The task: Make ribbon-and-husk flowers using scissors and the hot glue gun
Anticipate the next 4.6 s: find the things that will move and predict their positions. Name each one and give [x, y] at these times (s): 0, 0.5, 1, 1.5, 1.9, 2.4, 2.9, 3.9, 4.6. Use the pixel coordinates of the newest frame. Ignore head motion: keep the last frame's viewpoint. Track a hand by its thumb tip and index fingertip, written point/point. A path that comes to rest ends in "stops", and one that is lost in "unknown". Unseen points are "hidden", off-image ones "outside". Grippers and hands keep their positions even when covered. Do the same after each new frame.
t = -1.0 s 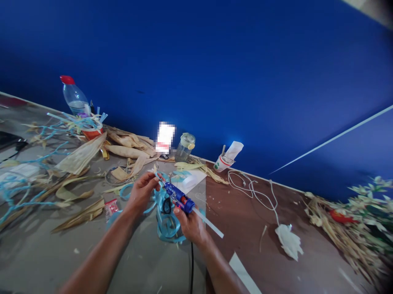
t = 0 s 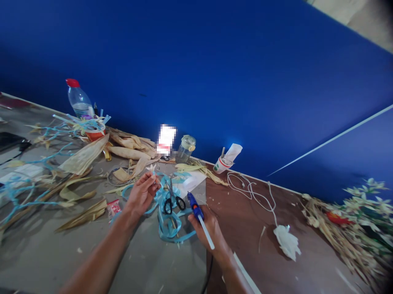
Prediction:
blue hot glue gun: [195, 208] [196, 212] [198, 211] [201, 210] [203, 208] stops
small corn husk flower: [152, 170] [149, 170] [155, 173] [158, 176] [158, 175] [158, 173] [175, 176] [170, 176] [175, 174]
left hand: [158, 176]/[153, 177] [155, 176]/[152, 177] [159, 181]/[161, 175] [163, 183]/[165, 177] [164, 181]/[164, 180] stops
right hand: [192, 215]/[194, 212] [199, 222]/[199, 214] [179, 185]/[171, 193] [162, 186]/[162, 190] [168, 186]/[166, 189] [169, 187]/[167, 184] [179, 177]/[175, 177] [170, 178]/[170, 179] [178, 173]/[178, 175]

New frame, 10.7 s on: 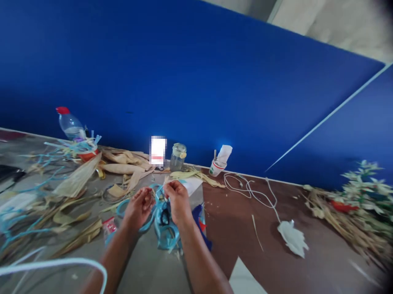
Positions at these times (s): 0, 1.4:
right hand: [167, 185]/[169, 189] [162, 178]/[162, 182]

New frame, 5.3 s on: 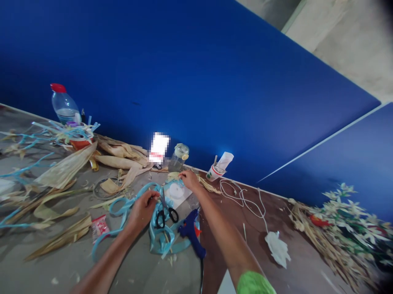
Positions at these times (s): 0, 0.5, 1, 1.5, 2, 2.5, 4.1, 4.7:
small corn husk flower: [180, 177] [178, 177] [190, 172] [184, 186] stops
long light blue ribbon: hidden [152, 211] [154, 211] [154, 211] [154, 211] [153, 212] [157, 208] [141, 200]
right hand: [181, 176]/[178, 177] [181, 180]/[178, 180] [191, 176]/[189, 176] [185, 185]/[186, 186] [185, 187]/[185, 189] [188, 185]/[186, 183] [182, 186]/[182, 188] [170, 190]/[165, 195]

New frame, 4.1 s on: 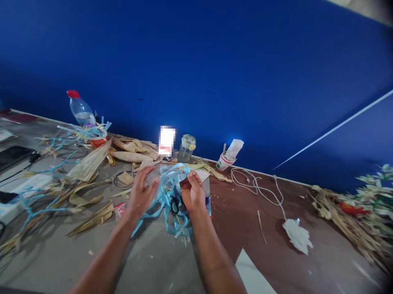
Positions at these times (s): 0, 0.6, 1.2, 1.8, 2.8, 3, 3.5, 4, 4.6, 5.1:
long light blue ribbon: [167, 194] [152, 188] [125, 156] [168, 187] [149, 181] [152, 180] [148, 177] stops
black-handled scissors: [175, 203] [176, 200] hidden hidden [167, 195] [167, 195] [167, 195] [168, 194] [176, 197] [176, 197]
left hand: [159, 179]/[154, 169] [136, 161]/[137, 163] [105, 129]/[110, 131] [153, 171]/[150, 167] [136, 177]/[135, 176] [144, 174]/[145, 174] [147, 173]/[154, 179] [153, 178]/[152, 176] [151, 178]/[151, 176] [152, 181]/[155, 179]
right hand: [189, 173]/[189, 176] [177, 177]/[174, 183] [176, 192]/[175, 196] [204, 163]/[201, 163] [161, 178]/[156, 167] [170, 172]/[168, 161] [178, 182]/[176, 175] [167, 203]/[167, 199] [167, 190]/[167, 192] [171, 185]/[166, 182]

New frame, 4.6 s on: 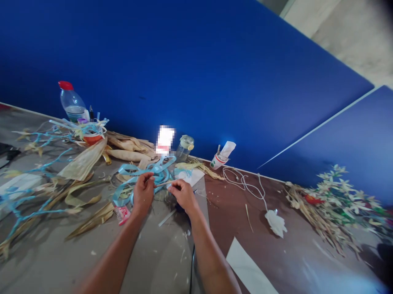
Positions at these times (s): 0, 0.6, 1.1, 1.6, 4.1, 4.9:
curled corn husk strip: [77, 199] [77, 199] [77, 199] [77, 199] [160, 206] [161, 206]
left hand: [154, 177]/[153, 175] [155, 180]/[157, 178] [151, 177]/[151, 177] [106, 172]/[108, 170] [172, 200]/[169, 196] [164, 186]/[161, 192]
right hand: [169, 188]/[168, 190] [173, 183]/[168, 180] [159, 190]/[154, 184] [156, 191]/[152, 190] [170, 180]/[168, 187] [178, 177]/[175, 184]

